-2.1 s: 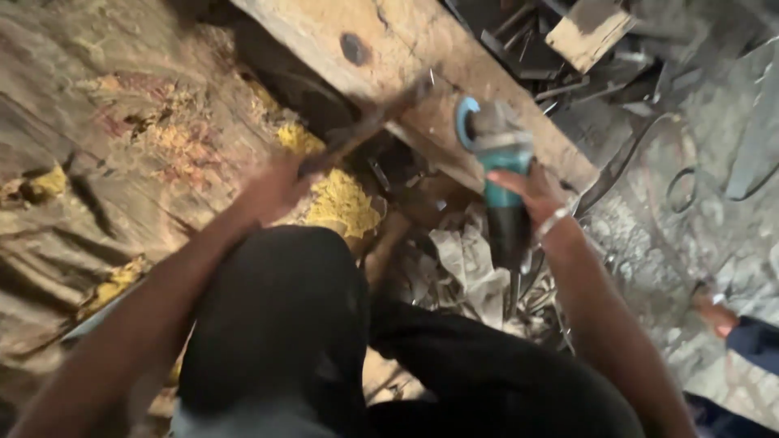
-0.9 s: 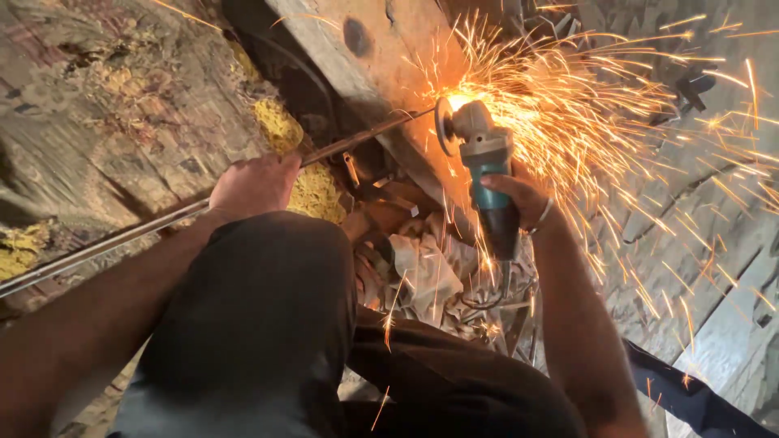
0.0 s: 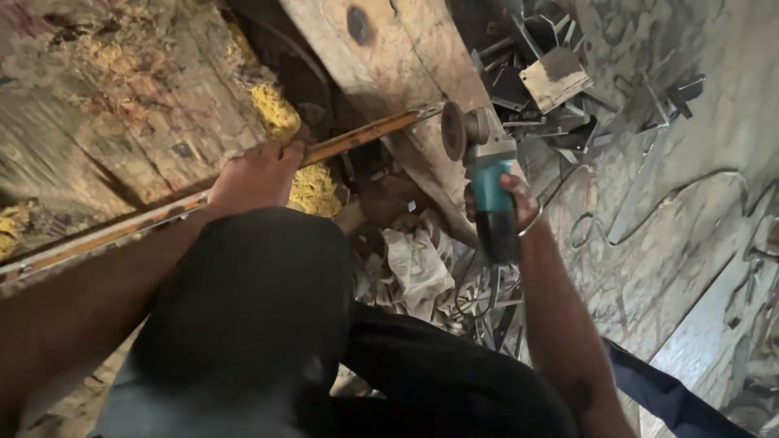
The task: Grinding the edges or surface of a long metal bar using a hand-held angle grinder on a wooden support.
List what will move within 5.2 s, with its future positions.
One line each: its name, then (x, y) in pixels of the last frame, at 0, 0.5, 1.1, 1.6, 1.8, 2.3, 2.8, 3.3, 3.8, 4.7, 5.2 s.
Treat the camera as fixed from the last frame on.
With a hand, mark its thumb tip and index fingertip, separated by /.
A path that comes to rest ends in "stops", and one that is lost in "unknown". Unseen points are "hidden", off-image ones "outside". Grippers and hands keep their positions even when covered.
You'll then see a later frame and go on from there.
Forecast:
teal angle grinder: (491, 176) (494, 175) (456, 190) (477, 189) (472, 189) (475, 189) (479, 199) (486, 184) (477, 179) (466, 181) (476, 186)
left hand: (288, 177)/(295, 145) (293, 186)/(299, 151) (295, 181)/(301, 153) (295, 178)/(294, 145) (295, 178)/(290, 147) (317, 181)/(290, 160) (307, 174)/(305, 169) (287, 173)/(296, 140) (283, 191)/(294, 145) (290, 187)/(297, 146) (292, 195)/(295, 148)
right hand: (508, 177)/(475, 174) (504, 174)/(476, 175) (446, 215)/(459, 176) (487, 181)/(465, 194) (485, 176)/(462, 179) (466, 186)/(464, 172) (478, 196)/(471, 192) (489, 179)/(477, 172) (489, 174)/(462, 167) (455, 191)/(463, 164) (486, 177)/(460, 178)

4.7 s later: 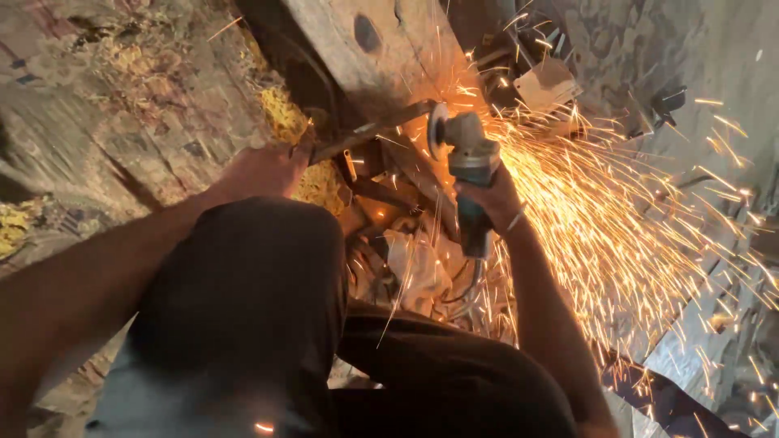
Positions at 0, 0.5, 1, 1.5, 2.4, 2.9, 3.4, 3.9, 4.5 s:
teal angle grinder: (471, 176) (480, 182) (491, 176) (481, 181) (484, 180) (483, 171) (480, 167) (482, 161) (501, 195)
long rusty metal bar: (268, 174) (270, 174) (270, 181) (271, 177) (273, 182) (279, 177) (277, 177) (283, 161) (320, 168)
left hand: (296, 180)/(303, 139) (298, 187)/(302, 141) (295, 185)/(304, 143) (296, 184)/(306, 136) (306, 181)/(309, 143) (310, 179)/(313, 141) (315, 177)/(315, 141) (321, 162)/(307, 154) (367, 118)/(354, 55)
right hand: (459, 186)/(468, 160) (491, 173)/(464, 174) (491, 173)/(486, 175) (475, 186)/(472, 168) (468, 183)/(478, 159) (462, 176)/(489, 145) (465, 184)/(487, 156) (467, 164)/(489, 137) (506, 181)/(496, 176)

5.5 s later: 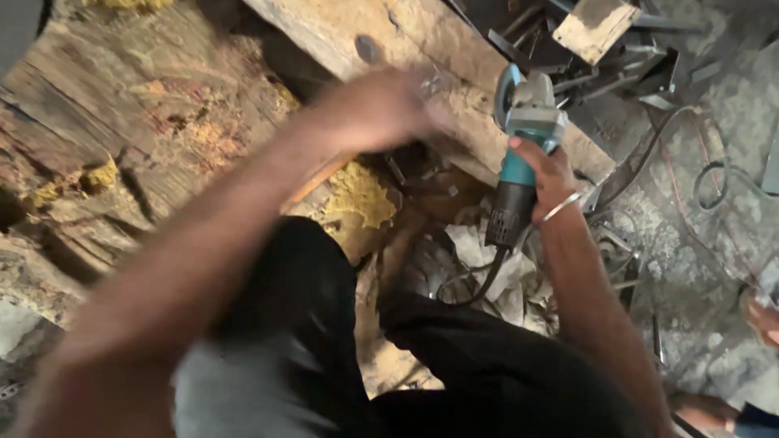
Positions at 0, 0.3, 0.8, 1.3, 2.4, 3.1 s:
teal angle grinder: (523, 158) (524, 151) (536, 160) (522, 63) (442, 116) (481, 165)
long rusty metal bar: (298, 195) (285, 186) (324, 75) (302, 131) (324, 113) (313, 119)
left hand: (449, 119)/(436, 69) (312, 187)/(302, 159) (362, 85)/(355, 35) (254, 177)/(245, 161) (66, 172)/(67, 159) (232, 184)/(229, 161)
right hand: (517, 141)/(523, 133) (514, 138)/(521, 135) (527, 146)/(538, 138) (491, 81)/(544, 45) (422, 131)/(435, 112) (470, 152)/(477, 145)

